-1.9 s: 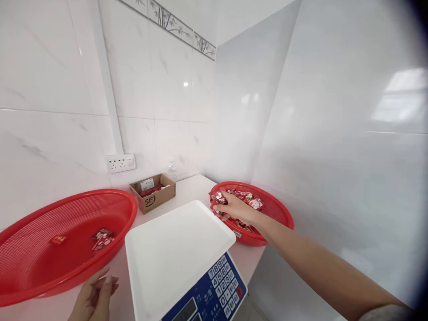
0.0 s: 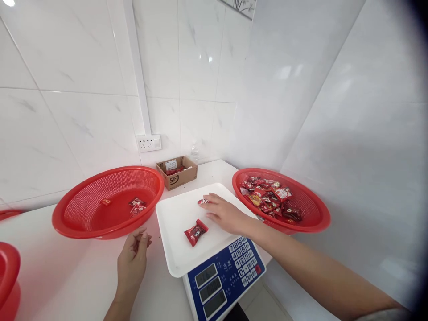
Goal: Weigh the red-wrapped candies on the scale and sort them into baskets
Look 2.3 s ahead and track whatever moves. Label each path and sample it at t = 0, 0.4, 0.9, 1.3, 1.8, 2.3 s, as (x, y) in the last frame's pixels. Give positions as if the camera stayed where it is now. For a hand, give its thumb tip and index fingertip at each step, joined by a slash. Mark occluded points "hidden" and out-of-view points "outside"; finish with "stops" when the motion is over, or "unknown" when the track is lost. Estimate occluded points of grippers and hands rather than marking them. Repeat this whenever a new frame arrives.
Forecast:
red candy with dark picture: (196, 233) (199, 236) (200, 236) (200, 237) (199, 241) (195, 219)
red candy with white label: (203, 202) (207, 203) (203, 198) (207, 198) (205, 199) (195, 198)
right hand: (206, 216)/(197, 209) (202, 237)/(193, 222) (205, 219)/(200, 202) (208, 233)/(199, 218) (204, 239)/(203, 204) (194, 221)/(192, 197)

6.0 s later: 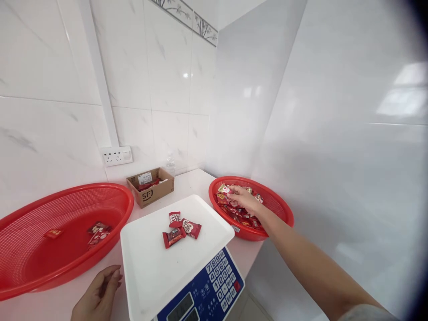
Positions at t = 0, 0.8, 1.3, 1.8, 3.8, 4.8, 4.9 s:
small red and cream candy: (225, 190) (187, 218) (187, 218) (187, 218) (187, 218) hidden hidden
small red and white candy: hidden hidden hidden hidden (218, 187) (170, 225) (170, 225)
right hand: (225, 195)/(223, 189) (189, 213)/(185, 203) (220, 212)/(217, 198) (231, 196)/(231, 190) (219, 183)/(215, 186) (173, 228)/(166, 220) (172, 229)/(167, 219)

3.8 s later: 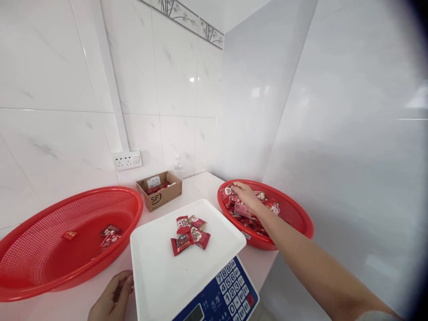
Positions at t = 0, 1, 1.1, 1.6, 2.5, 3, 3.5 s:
red candy with dark picture: (182, 243) (182, 243) (182, 243) (182, 243) (182, 243) (178, 252) (185, 247)
red candy with white label: (183, 225) (183, 225) (183, 225) (183, 225) (183, 225) (171, 232) (177, 230)
small red and white candy: (229, 191) (180, 229) (180, 229) (184, 226) (184, 222) stops
right hand: (230, 186)/(226, 189) (183, 232)/(176, 224) (183, 233)/(178, 223) (189, 230)/(177, 222) (182, 240)/(178, 226) (180, 254)/(175, 237) (191, 240)/(184, 228)

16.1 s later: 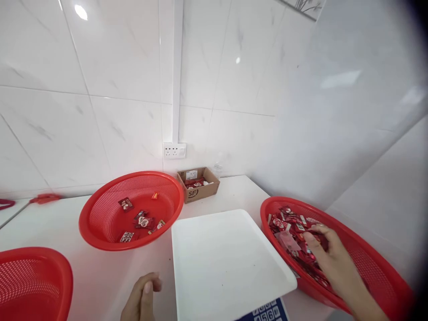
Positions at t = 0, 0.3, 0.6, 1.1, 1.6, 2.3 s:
larger red and gold snack packet: (318, 241) (260, 279) (235, 277) (233, 290) (232, 289) (224, 274)
right hand: (304, 231)/(307, 231) (261, 264)/(249, 244) (247, 272)/(237, 242) (247, 286)/(239, 287) (246, 296)/(233, 270) (269, 284)/(260, 263)

